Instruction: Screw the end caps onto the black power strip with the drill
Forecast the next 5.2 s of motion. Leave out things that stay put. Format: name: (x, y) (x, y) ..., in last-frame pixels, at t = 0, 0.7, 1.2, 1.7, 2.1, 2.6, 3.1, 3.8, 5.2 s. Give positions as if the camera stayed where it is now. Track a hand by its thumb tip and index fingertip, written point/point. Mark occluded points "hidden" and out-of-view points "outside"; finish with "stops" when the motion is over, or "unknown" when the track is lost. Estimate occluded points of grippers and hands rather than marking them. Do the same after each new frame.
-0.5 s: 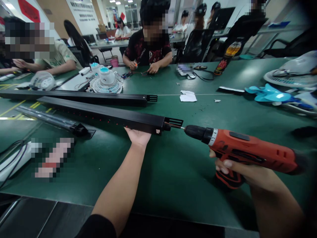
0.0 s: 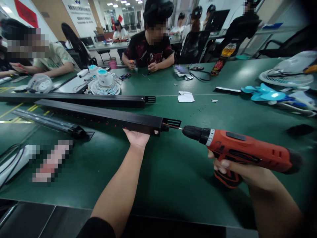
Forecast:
red and black cordless drill: (238, 148) (237, 148) (237, 149) (236, 148) (237, 149) (237, 149) (236, 149) (238, 150) (246, 151)
right hand: (214, 157)/(210, 155) (213, 158)/(209, 155) (214, 157)/(209, 154) (214, 157)/(209, 155) (213, 158)/(208, 157) (214, 157)/(208, 155) (214, 158)/(208, 156) (215, 159)/(209, 157) (222, 160)/(214, 154)

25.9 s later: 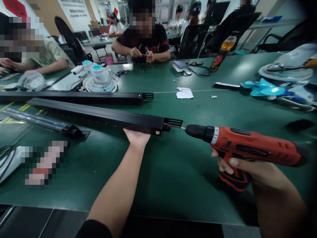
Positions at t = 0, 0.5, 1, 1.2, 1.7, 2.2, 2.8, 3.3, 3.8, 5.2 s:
red and black cordless drill: (244, 145) (246, 145) (246, 144) (247, 144) (254, 145) (248, 142) (248, 143) (247, 143) stops
left hand: (126, 118)/(135, 111) (126, 118)/(134, 108) (123, 117)/(135, 107) (122, 117)/(133, 106) (120, 116)/(131, 105) (121, 116)/(132, 105) stops
right hand: (221, 156)/(216, 148) (222, 156)/(216, 149) (226, 155)/(215, 148) (228, 157)/(215, 147) (229, 158)/(217, 147) (223, 155)/(213, 148) (223, 155)/(213, 150) (225, 160)/(205, 143) (223, 160)/(215, 145) (224, 155)/(213, 148)

